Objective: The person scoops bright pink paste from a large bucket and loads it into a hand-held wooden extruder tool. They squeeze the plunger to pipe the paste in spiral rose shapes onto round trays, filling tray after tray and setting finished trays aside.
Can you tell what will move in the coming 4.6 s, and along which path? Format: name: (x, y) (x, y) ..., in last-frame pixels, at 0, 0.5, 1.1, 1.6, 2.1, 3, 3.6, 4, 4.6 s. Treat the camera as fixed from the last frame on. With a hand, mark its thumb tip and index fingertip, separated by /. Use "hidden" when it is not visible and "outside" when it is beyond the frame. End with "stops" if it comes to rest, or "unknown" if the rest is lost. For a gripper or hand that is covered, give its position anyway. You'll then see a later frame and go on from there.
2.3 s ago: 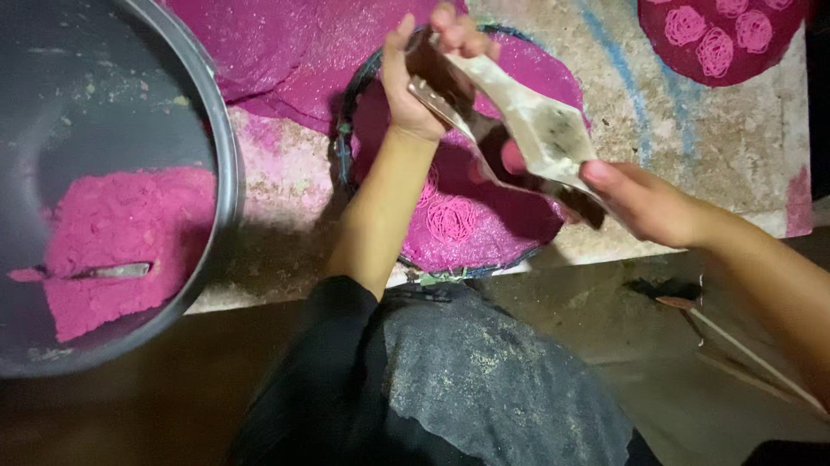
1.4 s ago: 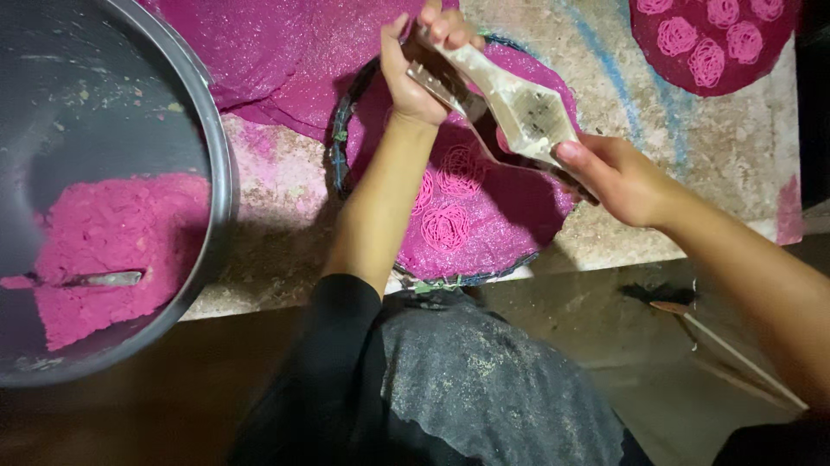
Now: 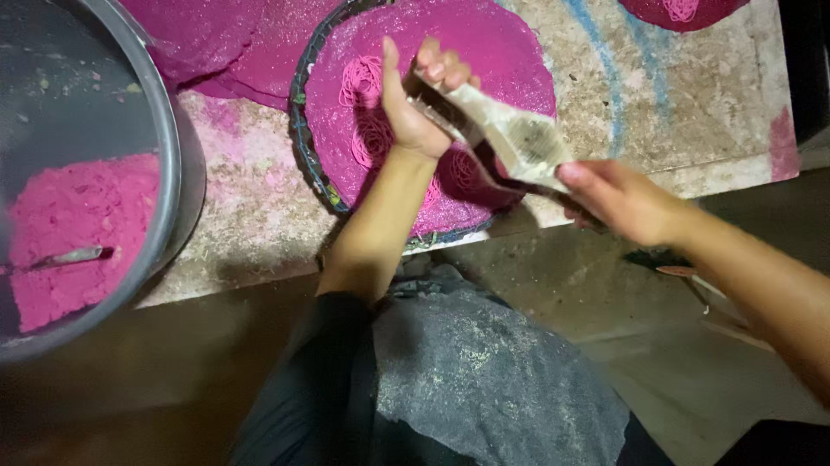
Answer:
hand-held extruder press: (516, 142) (522, 127) (527, 104) (550, 103) (550, 75) (558, 50) (506, 10) (505, 9) (513, 16)
left hand: (378, 37)/(419, 64) (387, 14)/(428, 46) (447, 107)/(450, 96) outside/(478, 4) outside/(462, 10) (473, 40)/(486, 60) outside outside outside
right hand: (562, 166)/(568, 206) (568, 147)/(570, 180) (574, 136)/(566, 154) (602, 119)/(585, 172) (591, 97)/(590, 128) (597, 82)/(595, 111) (555, 34)/(546, 61) (547, 20)/(551, 48) (565, 26)/(552, 52)

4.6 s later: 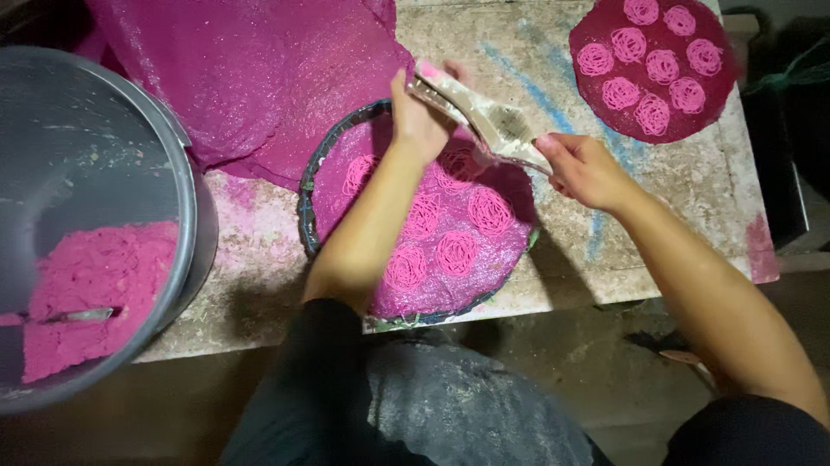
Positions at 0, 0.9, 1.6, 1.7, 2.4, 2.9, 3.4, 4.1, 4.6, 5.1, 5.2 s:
hand-held extruder press: (495, 127) (368, 173) outside outside outside outside outside outside outside outside (5, 241)
round pink mesh sheet: (428, 214) (428, 214) (428, 214) (428, 214) (407, 220) outside stops
metal spoon: (71, 316) (71, 316) (71, 316) (71, 316) (71, 316) (71, 316) (68, 251) (32, 244) outside outside outside
left hand: (403, 73)/(443, 80) (385, 188)/(407, 139) outside outside (38, 317)/(42, 305) (23, 316)/(32, 311) outside outside outside (26, 245)/outside (12, 250)/(2, 217)
right hand: (539, 140)/(531, 158) (448, 248)/(466, 188) (50, 313)/(60, 271) (12, 264)/outside (467, 131)/(458, 115) (275, 114)/(276, 114) (158, 245)/(151, 232) (161, 253)/(161, 236) (125, 205)/(137, 200) (8, 233)/outside outside

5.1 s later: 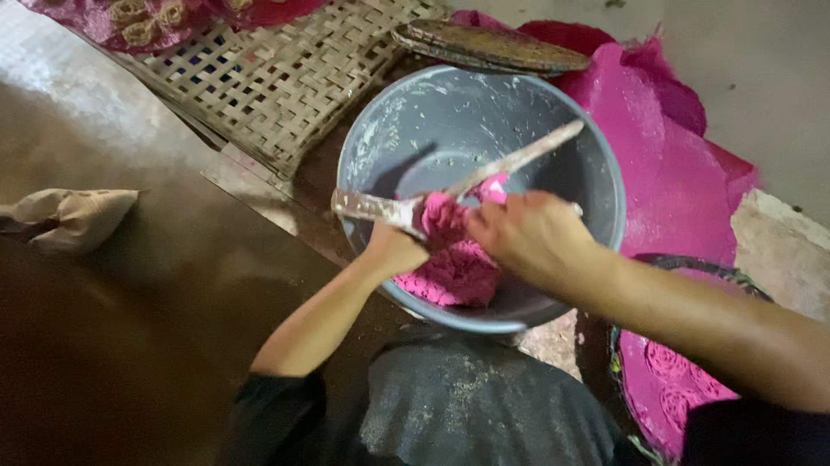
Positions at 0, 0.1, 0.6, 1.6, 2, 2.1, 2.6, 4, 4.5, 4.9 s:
hand-held extruder press: (434, 207) (425, 209) (414, 203) (424, 202) (397, 168) (392, 156) (382, 133) (552, 314) outside outside
round pink mesh sheet: (674, 375) (674, 375) (674, 375) (674, 375) (674, 375) (674, 375) (674, 375) (674, 375) (701, 403) (680, 395)
round dark woven tray: (681, 369) (681, 369) (681, 369) (681, 369) (681, 369) (681, 369) (681, 369) (681, 369) (638, 368) (638, 382)
metal spoon: (487, 230) (474, 226) (481, 212) (456, 205) (447, 203) (439, 227) (442, 230) hidden (429, 273) (429, 273)
left hand: (448, 226)/(452, 198) (426, 218)/(436, 194) (421, 220)/(422, 186) (430, 219)/(430, 168) (407, 179)/(385, 140) (404, 176)/(382, 130) (396, 160)/(374, 121) (513, 326)/(529, 294) (601, 276)/(609, 271) (552, 332)/(546, 311)
right hand: (506, 235)/(495, 222) (529, 235)/(505, 214) (539, 236)/(521, 216) (469, 228)/(465, 213) (473, 230)/(457, 185) (463, 247)/(449, 210) (464, 254)/(454, 224) (583, 447)/(558, 361) outside outside

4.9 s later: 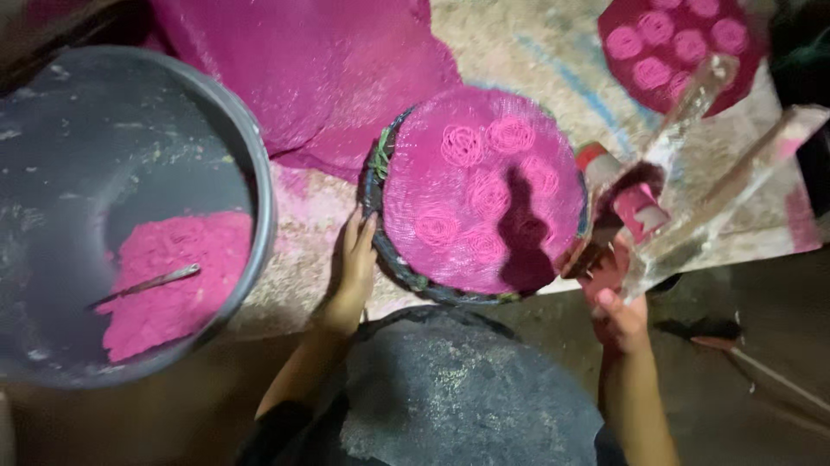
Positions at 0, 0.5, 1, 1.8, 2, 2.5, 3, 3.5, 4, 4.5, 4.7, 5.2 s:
hand-held extruder press: (655, 214) (488, 219) (468, 191) (445, 190) (454, 174) (460, 172) (456, 169) (401, 126) (393, 129) (398, 109) (403, 105) (440, 125)
left hand: (372, 221)/(364, 204) (354, 195)/(364, 158) (362, 133)/(381, 109) (337, 114)/(362, 117) (343, 104)/(369, 106) (394, 161)/(419, 167) (321, 114)/(375, 88) (283, 69)/(313, 69) (279, 76)/(304, 74) (325, 68)/(363, 77) (351, 107)/(378, 112) (320, 60)/(364, 51)
right hand: (604, 299)/(613, 233) (538, 279)/(497, 262) (542, 214)/(521, 246) (493, 209)/(502, 251) (505, 198)/(518, 223) (502, 196)/(500, 210) (513, 183)/(489, 218) (450, 136)/(466, 171) (433, 131)/(458, 171) (440, 119)/(449, 147) (445, 115)/(453, 139) (497, 118)/(479, 164)

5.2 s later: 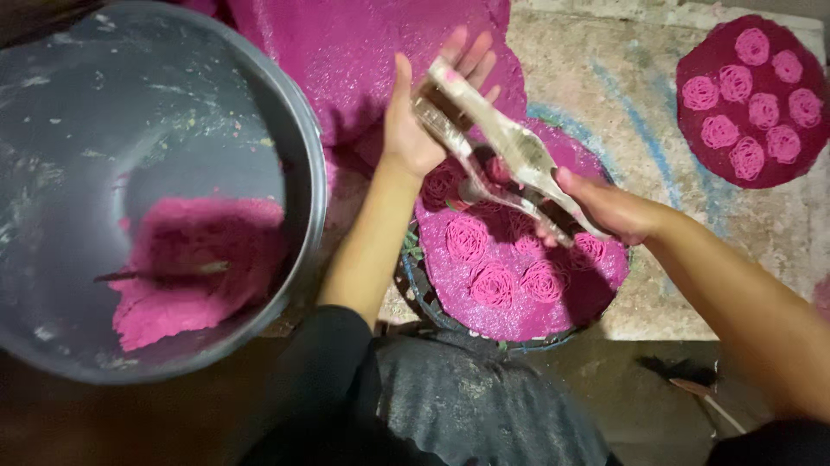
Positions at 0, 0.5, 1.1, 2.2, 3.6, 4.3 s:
hand-held extruder press: (512, 162) (515, 121) (530, 102) (682, 249) (684, 285) (684, 285)
round pink mesh sheet: (521, 230) (521, 230) (521, 230) (521, 230) (505, 217) (511, 222)
left hand: (401, 67)/(450, 66) (413, 23)/(442, 52) (427, 9)/(457, 30) (407, 242)/(402, 223) (407, 214)/(397, 210) (480, 215)/(487, 201)
right hand: (571, 164)/(537, 203) (554, 140)/(546, 166) (567, 122)/(562, 138) (662, 276)/(686, 283) (588, 184)/(593, 178) (516, 200)/(502, 188)

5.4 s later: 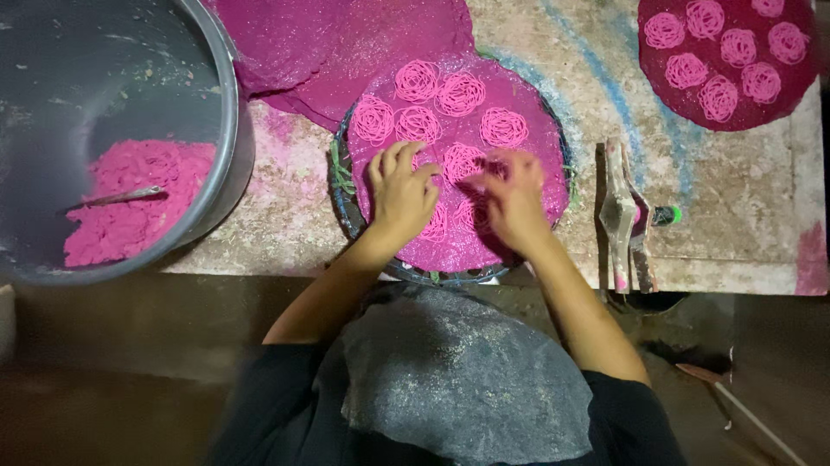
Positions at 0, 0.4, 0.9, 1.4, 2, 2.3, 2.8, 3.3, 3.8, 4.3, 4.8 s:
hand-held extruder press: (626, 216) (626, 216) (626, 216) (626, 216) (626, 216) (626, 216) (626, 216) (626, 216) (626, 216) (631, 221) (684, 217)
round pink mesh sheet: (459, 163) (459, 163) (459, 163) (458, 158) (475, 164) (478, 162) (470, 161) (635, 171) (756, 171) stops
left hand: (429, 185)/(436, 170) (422, 177)/(430, 156) (349, 188)/(341, 167) (358, 192)/(348, 172) (375, 177)/(366, 156) (375, 180)/(368, 156) (382, 160)/(374, 155) (556, 98)/(545, 88) (653, 121)/(658, 107) (352, 60)/(352, 42) (373, 87)/(370, 67)
right hand: (490, 192)/(468, 179) (461, 203)/(454, 189) (577, 146)/(579, 124) (555, 126)/(561, 119) (561, 123)/(577, 126) (575, 121)/(585, 110) (562, 127)/(562, 113) (774, 142)/(777, 133) (811, 202)/(824, 194) (602, 267)/(647, 245) (624, 278)/(655, 267)

